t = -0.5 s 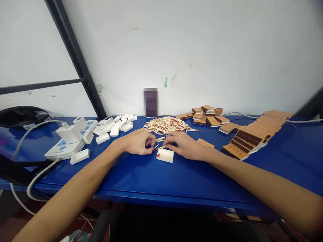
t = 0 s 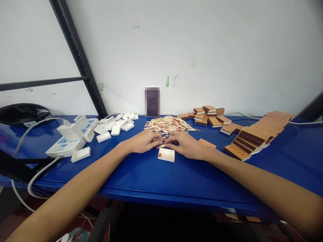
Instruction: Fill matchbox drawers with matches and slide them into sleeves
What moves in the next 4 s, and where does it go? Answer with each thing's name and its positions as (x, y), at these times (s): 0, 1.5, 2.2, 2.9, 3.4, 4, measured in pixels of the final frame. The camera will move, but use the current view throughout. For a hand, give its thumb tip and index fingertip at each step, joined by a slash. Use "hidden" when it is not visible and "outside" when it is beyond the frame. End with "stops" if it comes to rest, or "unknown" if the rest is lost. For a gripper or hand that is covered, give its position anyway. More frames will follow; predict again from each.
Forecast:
left hand: (161, 142)/(160, 145) (165, 156)/(155, 151) (155, 148)/(154, 148) (155, 141)/(155, 143) (153, 138)/(154, 140) (153, 141)/(156, 141)
right hand: (165, 145)/(163, 146) (169, 144)/(168, 145) (172, 143)/(168, 144) (172, 141)/(168, 143) (171, 139)/(163, 139) (171, 141)/(161, 139)

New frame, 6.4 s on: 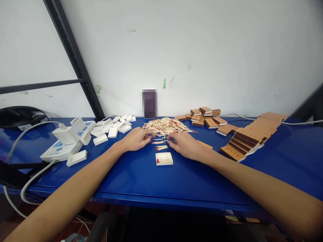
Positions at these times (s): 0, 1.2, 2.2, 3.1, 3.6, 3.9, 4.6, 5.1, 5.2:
left hand: (150, 138)/(154, 139) (150, 141)/(156, 142) (152, 142)/(157, 143) (151, 140)/(153, 142) (160, 147)/(156, 146) (162, 148)/(155, 148) (158, 147)/(157, 147) stops
right hand: (169, 142)/(168, 142) (170, 144)/(168, 145) (166, 145)/(164, 148) (166, 143)/(156, 136) (162, 148)/(159, 145) (163, 143)/(162, 143) (163, 146)/(163, 147) stops

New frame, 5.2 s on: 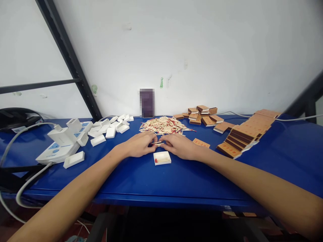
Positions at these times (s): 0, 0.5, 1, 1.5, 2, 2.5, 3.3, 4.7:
white matchbox drawer: (162, 158) (162, 158) (162, 158) (162, 158) (162, 158) (162, 158) (163, 151) (164, 149)
small bunch of red-tipped matches: (158, 143) (159, 143) (160, 143) (160, 143) (161, 143) (160, 144) (162, 149) hidden
left hand: (156, 147)/(154, 146) (157, 146)/(155, 146) (159, 145)/(158, 146) (159, 145)/(157, 146) (158, 145)/(155, 146) (156, 148)/(154, 149) (160, 155)/(163, 153) (162, 152)/(162, 146)
right hand: (161, 145)/(162, 147) (163, 145)/(165, 147) (162, 144)/(165, 146) (162, 144)/(164, 145) (163, 145)/(166, 147) (164, 147)/(167, 148) (165, 151)/(169, 152) (173, 137)/(166, 137)

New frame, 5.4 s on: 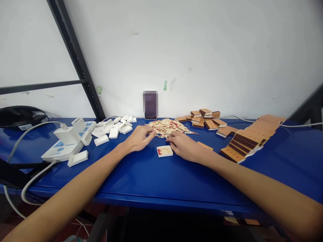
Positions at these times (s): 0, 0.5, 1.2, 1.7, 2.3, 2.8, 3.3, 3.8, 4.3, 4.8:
left hand: (156, 131)/(150, 140) (150, 136)/(150, 139) (155, 141)/(158, 142) (156, 141)/(162, 140) (157, 141)/(165, 141) (157, 141)/(162, 145) (156, 143)/(160, 145) (158, 144)/(158, 144) (162, 145)/(161, 146) (155, 141)/(159, 139)

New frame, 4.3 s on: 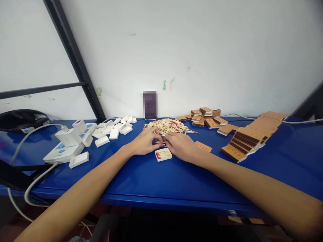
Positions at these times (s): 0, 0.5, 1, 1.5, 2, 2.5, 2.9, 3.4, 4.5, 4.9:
left hand: (163, 144)/(162, 146) (155, 141)/(159, 139) (158, 147)/(159, 144) (160, 146)/(160, 146) (151, 139)/(160, 136) (152, 140)/(160, 136) (152, 140)/(158, 138) (153, 140)/(161, 138) (153, 139)/(157, 143) (154, 142)/(159, 144)
right hand: (167, 141)/(166, 143) (167, 143)/(166, 144) (165, 146)/(165, 145) (168, 141)/(167, 142) (171, 140)/(168, 139) (171, 140)/(166, 137) stops

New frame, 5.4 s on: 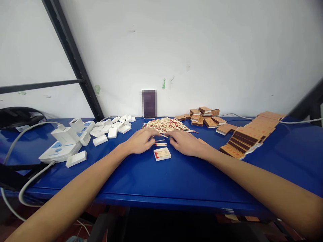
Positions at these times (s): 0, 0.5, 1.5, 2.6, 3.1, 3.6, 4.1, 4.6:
left hand: (153, 139)/(162, 137) (154, 139)/(161, 135) (158, 140)/(160, 141) (152, 137)/(158, 139) (157, 146)/(159, 142) (159, 145)/(157, 143) stops
right hand: (170, 139)/(164, 135) (169, 140)/(167, 141) (168, 138)/(163, 135) (166, 140)/(162, 139) (167, 138)/(162, 139) (169, 141)/(161, 141) (170, 140)/(163, 136) (163, 143)/(162, 144)

